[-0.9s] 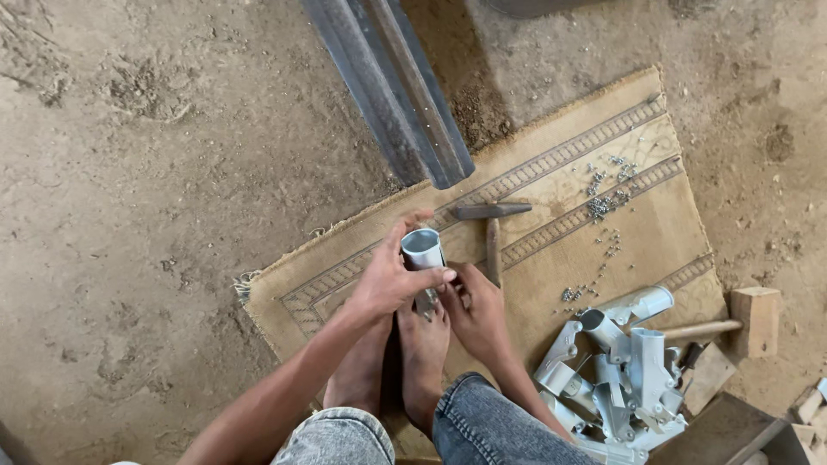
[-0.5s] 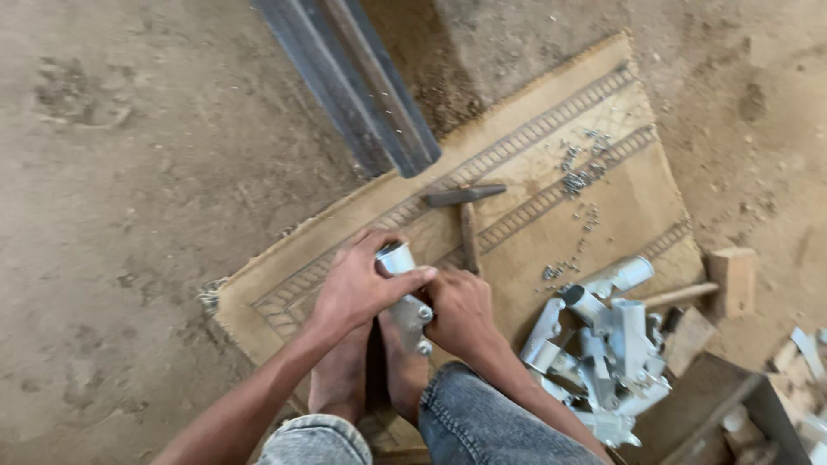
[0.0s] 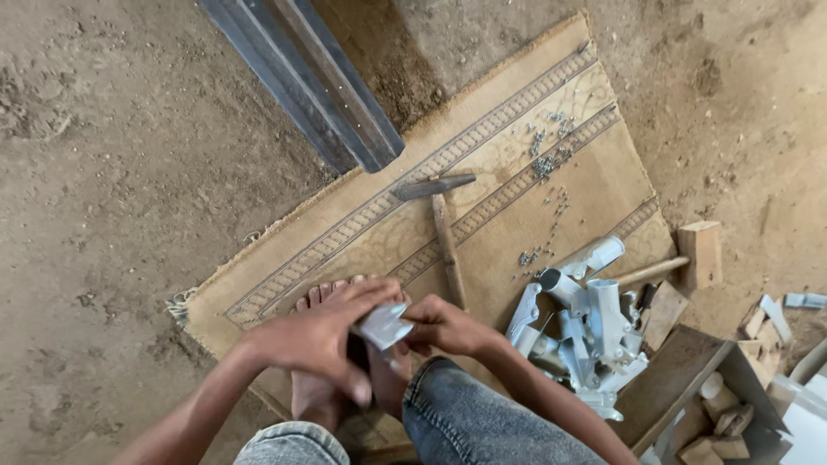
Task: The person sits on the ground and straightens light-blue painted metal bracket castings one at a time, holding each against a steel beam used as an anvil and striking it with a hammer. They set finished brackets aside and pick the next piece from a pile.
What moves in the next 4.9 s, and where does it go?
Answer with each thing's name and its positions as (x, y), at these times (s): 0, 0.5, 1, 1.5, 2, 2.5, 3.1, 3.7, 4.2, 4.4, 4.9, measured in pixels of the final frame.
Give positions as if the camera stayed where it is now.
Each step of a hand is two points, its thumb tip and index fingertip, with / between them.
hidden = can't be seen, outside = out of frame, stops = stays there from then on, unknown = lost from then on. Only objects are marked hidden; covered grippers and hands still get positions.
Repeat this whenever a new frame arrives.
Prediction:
light-blue metal bracket: (384, 327) (337, 199) (326, 184) (335, 182) (345, 180) (344, 179) (328, 161) (335, 172) stops
steel hammer with wooden handle: (442, 222) (442, 222) (442, 222) (465, 223) (437, 194) (489, 179) (536, 196) (478, 191) (429, 190) (622, 285) (494, 221)
left hand: (374, 355)/(389, 285) (360, 213)/(350, 167) (350, 206)/(338, 161) (356, 204)/(344, 163) (354, 206)/(351, 167) (351, 199)/(350, 166) (336, 190)/(340, 154) (346, 199)/(350, 165) stops
right hand: (394, 337)/(401, 350) (516, 116)/(513, 100) (369, 158)/(367, 137) (476, 267)/(478, 267) (471, 269)/(478, 265) (495, 265)/(501, 260) (508, 288)/(502, 278) (487, 275)/(488, 272) (468, 265)/(475, 260) (510, 304)/(507, 289) (476, 275)/(486, 266)

